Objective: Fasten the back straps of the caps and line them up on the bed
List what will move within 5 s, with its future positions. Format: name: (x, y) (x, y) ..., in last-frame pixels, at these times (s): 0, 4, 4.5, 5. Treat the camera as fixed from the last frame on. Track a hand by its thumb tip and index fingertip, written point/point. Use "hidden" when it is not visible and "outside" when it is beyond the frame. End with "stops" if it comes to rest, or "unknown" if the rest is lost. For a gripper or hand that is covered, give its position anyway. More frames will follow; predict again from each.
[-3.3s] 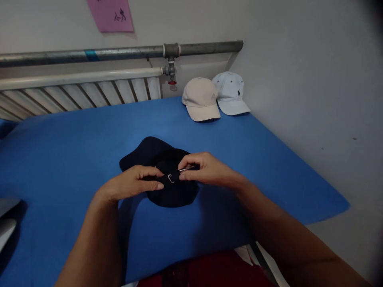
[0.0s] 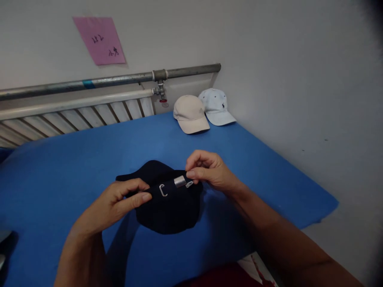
navy baseball cap: (165, 196) (142, 210) (144, 211) (157, 193)
right hand: (186, 174)/(189, 170) (164, 180)/(172, 193) (167, 180)/(169, 183) (175, 166)/(173, 169)

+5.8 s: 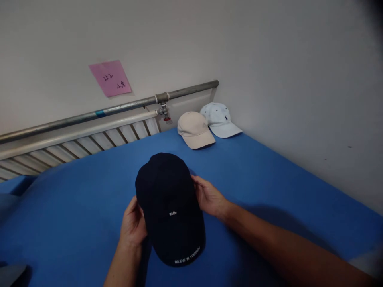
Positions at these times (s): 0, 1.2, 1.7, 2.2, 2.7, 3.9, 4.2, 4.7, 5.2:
navy baseball cap: (170, 207) (167, 227) (163, 239) (172, 205) (178, 183) (170, 136) (168, 139) (169, 137) (171, 136)
right hand: (188, 176)/(186, 178) (184, 187)/(195, 196) (178, 195)/(178, 199) (191, 174)/(188, 175) (196, 163)/(192, 163) (190, 168)/(188, 167) (190, 168)/(187, 168) (189, 170)/(187, 170) (188, 170)/(186, 170)

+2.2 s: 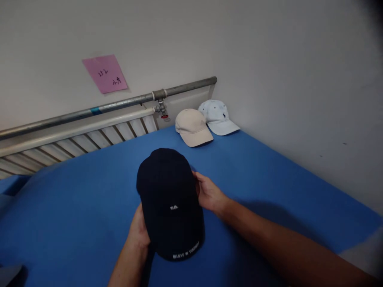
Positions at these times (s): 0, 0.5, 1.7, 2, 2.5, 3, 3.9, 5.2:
navy baseball cap: (170, 203) (176, 181) (165, 135) stops
gray baseball cap: (8, 275) (8, 275) (8, 275) (8, 275) (8, 275) (8, 275) (8, 275) (75, 202)
left hand: (155, 192)/(162, 192) (165, 210)/(165, 194) (163, 148)/(161, 141) (159, 151)/(159, 147) (169, 155)/(162, 141) (174, 153)/(170, 140) (150, 183)/(144, 173) (42, 224)/(38, 217)
right hand: (188, 172)/(186, 172) (194, 161)/(190, 161) (188, 166)/(186, 165) (187, 166)/(185, 166) (187, 168)/(185, 168) (185, 168)/(184, 168) (183, 171)/(181, 172) (180, 183)/(177, 179)

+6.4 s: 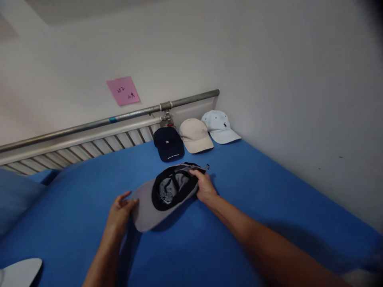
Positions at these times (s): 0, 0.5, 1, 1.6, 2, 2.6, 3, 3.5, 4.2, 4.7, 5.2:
gray baseball cap: (166, 195) (156, 181) (155, 193) (157, 195) (163, 199) (160, 203) (159, 201) (161, 200) (161, 195) (162, 194) (168, 194)
left hand: (138, 196)/(132, 190) (170, 204)/(174, 191) (154, 213)/(166, 214) (156, 197)/(161, 194) (158, 203)/(163, 197) (152, 206)/(153, 200) (156, 202)/(158, 200) (156, 205)/(157, 205) (144, 201)/(145, 201) (136, 200)/(143, 194) (160, 215)/(164, 212)
right hand: (189, 170)/(188, 168) (171, 185)/(169, 191) (184, 201)/(174, 205) (171, 220)/(167, 221) (166, 244)/(165, 249) (169, 197)/(171, 197) (167, 207)/(166, 205) (171, 195)/(172, 193) (165, 225)/(161, 229) (182, 201)/(181, 204) (191, 187)/(191, 186)

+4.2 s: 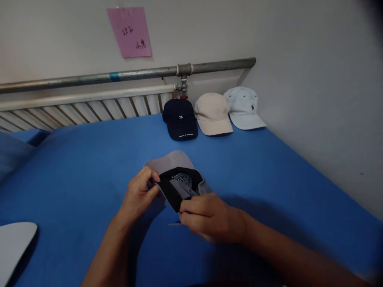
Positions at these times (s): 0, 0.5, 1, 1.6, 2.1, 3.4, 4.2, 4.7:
gray baseball cap: (178, 180) (178, 179) (184, 179) (178, 183) (178, 181) (181, 180) (181, 171) (185, 179)
left hand: (155, 182)/(157, 183) (146, 181)/(154, 175) (174, 201)/(178, 198) (152, 175)/(156, 174) (153, 175)/(154, 173) (160, 177)/(158, 175) (186, 199)/(188, 193) (176, 196)/(178, 202)
right hand: (188, 219)/(182, 223) (209, 192)/(211, 196) (221, 177)/(223, 176) (183, 226)/(176, 234) (183, 225)/(177, 230) (180, 222)/(174, 228) (190, 193)/(189, 192) (209, 160)/(208, 160)

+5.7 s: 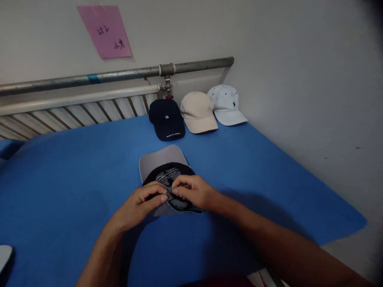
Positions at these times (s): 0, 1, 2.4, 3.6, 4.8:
left hand: (168, 195)/(171, 200) (161, 193)/(164, 186) (167, 194)/(167, 192) (170, 199)/(165, 195) (169, 202)/(167, 200)
right hand: (174, 189)/(174, 193) (173, 186)/(175, 189) (171, 195)/(173, 197) (175, 192)/(173, 192) (174, 200)/(175, 198)

